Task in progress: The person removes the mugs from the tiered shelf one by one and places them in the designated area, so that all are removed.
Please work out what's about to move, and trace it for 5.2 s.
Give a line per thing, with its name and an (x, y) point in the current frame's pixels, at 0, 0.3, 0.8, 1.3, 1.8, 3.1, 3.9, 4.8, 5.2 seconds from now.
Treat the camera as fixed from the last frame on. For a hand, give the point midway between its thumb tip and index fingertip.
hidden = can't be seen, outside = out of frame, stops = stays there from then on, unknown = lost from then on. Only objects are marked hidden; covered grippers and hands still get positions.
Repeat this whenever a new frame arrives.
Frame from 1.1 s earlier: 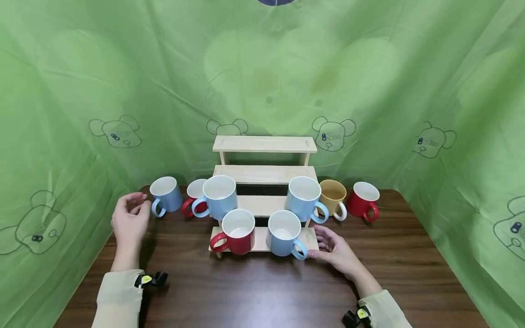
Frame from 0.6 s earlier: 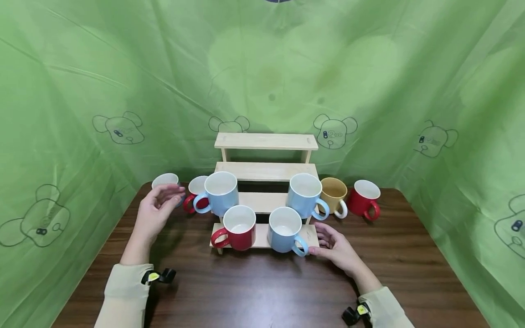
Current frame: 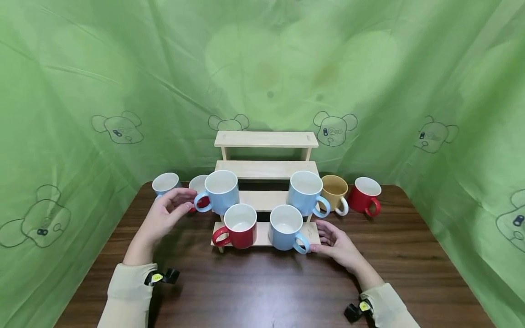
light blue mug: (222, 191) (222, 191) (222, 192) (222, 191) (222, 191) (216, 184) (207, 177) (189, 180) (183, 185)
left hand: (190, 200) (196, 204) (200, 202) (200, 203) (200, 202) (193, 194) (184, 190) (166, 194) (160, 200)

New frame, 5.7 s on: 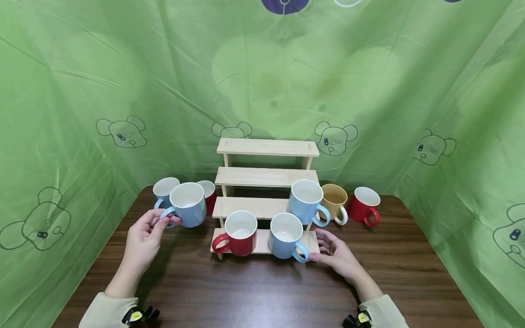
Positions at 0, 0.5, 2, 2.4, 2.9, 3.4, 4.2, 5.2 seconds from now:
light blue mug: (189, 204) (190, 215) (193, 223) stops
left hand: (166, 217) (168, 227) (172, 233) (173, 234) (175, 234) (176, 234) (171, 229) (188, 228)

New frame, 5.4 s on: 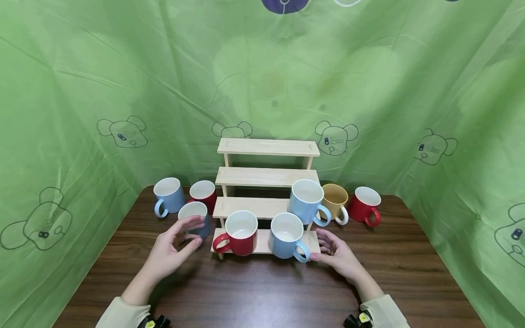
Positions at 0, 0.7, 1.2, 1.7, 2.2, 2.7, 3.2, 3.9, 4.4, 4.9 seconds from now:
left hand: (197, 231) (212, 238) stops
right hand: (312, 244) (312, 244) (312, 244) (312, 244) (312, 244) (312, 244) (312, 244) (316, 242) (332, 223) (331, 208)

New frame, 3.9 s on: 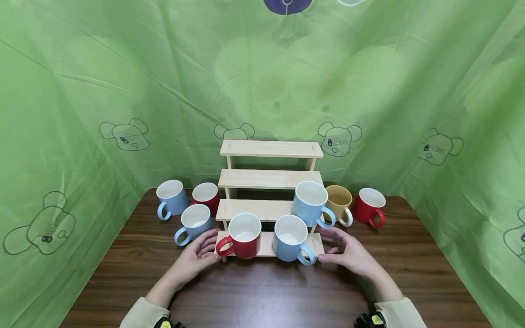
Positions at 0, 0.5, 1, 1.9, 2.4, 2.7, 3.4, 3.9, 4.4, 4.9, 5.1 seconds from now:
right hand: (320, 244) (337, 225) (335, 210) (328, 219) stops

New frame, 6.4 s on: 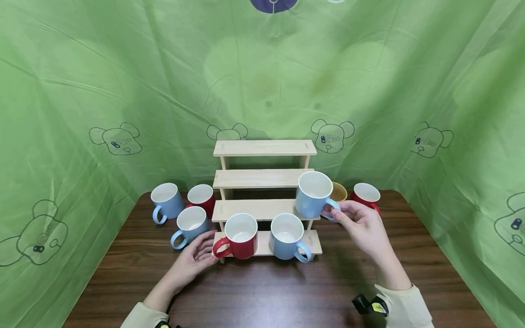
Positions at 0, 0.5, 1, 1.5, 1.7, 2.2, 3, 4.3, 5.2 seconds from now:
light blue mug: (313, 194) (326, 190) (340, 187) (347, 197) (348, 201) (351, 208) (347, 222) (339, 232) (341, 233)
right hand: (331, 213) (344, 210) (357, 209) (366, 220) (367, 224) (370, 232) (365, 244) (355, 252) (355, 256)

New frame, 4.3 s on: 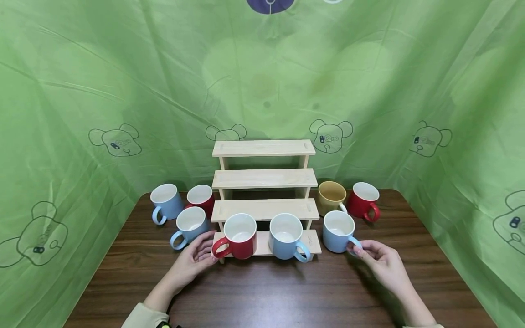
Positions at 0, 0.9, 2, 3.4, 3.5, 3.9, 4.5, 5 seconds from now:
right hand: (354, 251) (354, 255) (355, 252) (325, 227) (322, 231) (308, 240) (303, 246) (301, 251)

